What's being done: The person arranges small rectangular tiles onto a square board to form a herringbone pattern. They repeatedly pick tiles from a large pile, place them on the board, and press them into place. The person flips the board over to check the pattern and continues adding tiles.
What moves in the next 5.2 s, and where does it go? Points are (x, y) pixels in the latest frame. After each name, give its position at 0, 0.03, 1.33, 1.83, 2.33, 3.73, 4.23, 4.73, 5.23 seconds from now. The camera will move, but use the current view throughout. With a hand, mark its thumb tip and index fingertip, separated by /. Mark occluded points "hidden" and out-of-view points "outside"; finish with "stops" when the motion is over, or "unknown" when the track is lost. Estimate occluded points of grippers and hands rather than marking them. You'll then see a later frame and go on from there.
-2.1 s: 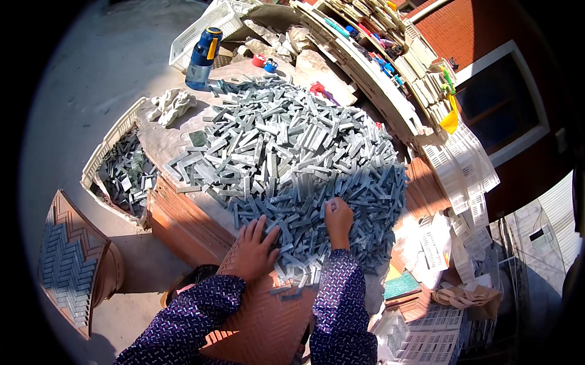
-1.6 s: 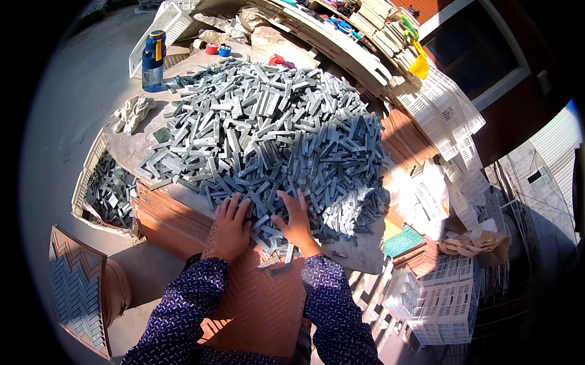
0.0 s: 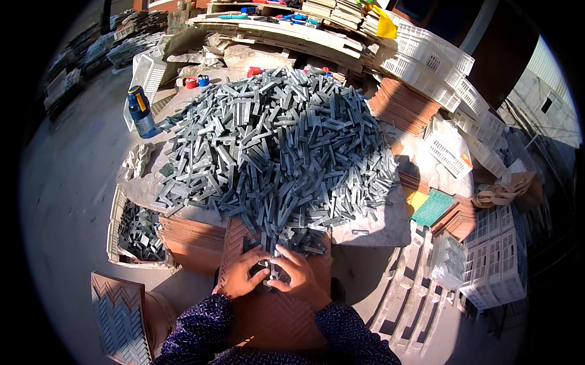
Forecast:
terracotta herringbone mould board: (277, 306) (277, 306) (277, 306) (277, 306) (276, 293) stops
bunch of grey tiles: (271, 265) (273, 268) (276, 269) (288, 258) (281, 265) stops
grey-green rectangular tile: hidden hidden hidden hidden hidden (278, 307) (203, 277) hidden hidden
grey rectangular tile: hidden hidden hidden hidden hidden hidden (285, 316) (287, 316) (311, 314)
left hand: (267, 272)/(268, 257) (267, 277)/(269, 262) (261, 285)/(274, 263) (278, 236)/(281, 215) (238, 299)/(238, 289) (267, 310)/(279, 302) (198, 280)/(201, 271) (239, 299)/(240, 296) (279, 311)/(283, 304)
right hand: (270, 281)/(273, 259) (270, 287)/(273, 265) (287, 282)/(286, 260) (303, 234)/(302, 217) (311, 307)/(313, 297) (285, 318)/(282, 313) (295, 313)/(294, 309) (298, 314)/(294, 307) (317, 319)/(320, 311)

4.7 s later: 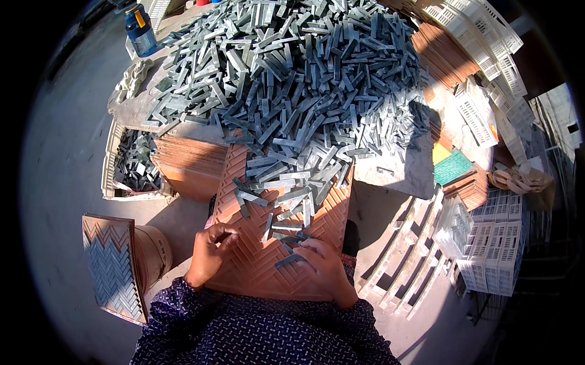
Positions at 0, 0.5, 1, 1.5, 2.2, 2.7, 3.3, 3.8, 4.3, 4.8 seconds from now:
grey rectangular tile: (290, 261) (316, 261) (312, 272) (319, 262) (316, 262) (315, 276) (305, 275) hidden hidden hidden
dark grey rectangular tile: (287, 247) (293, 253) (292, 265) (295, 256) stops
dark grey rectangular tile: hidden hidden hidden hidden hidden hidden (285, 238) (285, 238) (289, 239) (262, 265)
dark grey rectangular tile: hidden (308, 239) (308, 239) (308, 239) (308, 239) (308, 239) (308, 239) (309, 238) (319, 248) (319, 266)
left hand: (235, 236)/(236, 233) (280, 254)/(286, 246) (306, 272)/(299, 266) (286, 252)/(286, 248) (283, 260)/(292, 249) (306, 268)/(301, 270) (295, 262)/(294, 271) (148, 186)/(156, 178) (269, 244)/(281, 231) (243, 268)/(249, 258)
right hand: (302, 260)/(299, 250) (322, 267)/(327, 258) (321, 277)/(325, 269) (324, 271)/(328, 263) (316, 269)/(323, 260) (313, 279)/(319, 270) (309, 283)/(317, 270) (318, 251)/(322, 241) (319, 254)/(324, 245) (322, 272)/(325, 262)

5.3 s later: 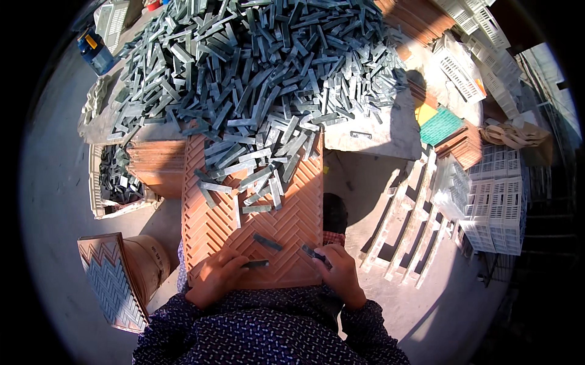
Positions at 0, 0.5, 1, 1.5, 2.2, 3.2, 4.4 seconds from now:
dark grey rectangular tile: (267, 243) (267, 243) (267, 243) (267, 243) (269, 243) (265, 244) (291, 246)
dark grey rectangular tile: (255, 264) (262, 265) (284, 260) (290, 255) (286, 258) stops
dark grey rectangular tile: (313, 253) (308, 250) (308, 248) (307, 249) (299, 253) (309, 253) (309, 253)
grey rectangular tile: hidden hidden hidden (274, 194) (274, 194) (288, 206) (306, 241)
left hand: (244, 272)/(244, 261) (253, 275)/(252, 263) (275, 273)/(279, 258) (285, 272)/(279, 261) (252, 244)/(260, 234) (253, 252)/(255, 238) (276, 263)/(283, 246)
right hand: (316, 260)/(318, 249) (309, 257)/(313, 248) (307, 253)/(312, 240) (311, 252)/(312, 243) (290, 263)/(288, 259) (296, 218)/(298, 209) (311, 249)/(315, 243)

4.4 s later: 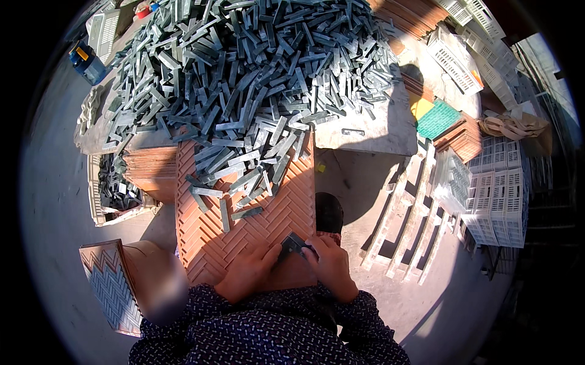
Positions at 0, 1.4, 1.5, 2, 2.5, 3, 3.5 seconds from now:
grey-green rectangular tile: (247, 214) (249, 213) (251, 212) (280, 239) (283, 240) (279, 243) (281, 247)
light grey rectangular tile: (268, 183) (268, 183) (268, 184) (304, 233) (301, 234) stops
left hand: (271, 265)/(277, 248) (240, 222)/(238, 207) (240, 221)/(239, 206) (272, 251)/(273, 238) (275, 250)/(276, 240) (268, 256)/(273, 240) (271, 255)/(281, 233)
right hand: (306, 250)/(309, 244) (282, 218)/(289, 210) (273, 201)/(280, 191) (313, 239)/(313, 233) (310, 237)/(311, 233) (315, 234)/(314, 229) (302, 242)/(306, 233)

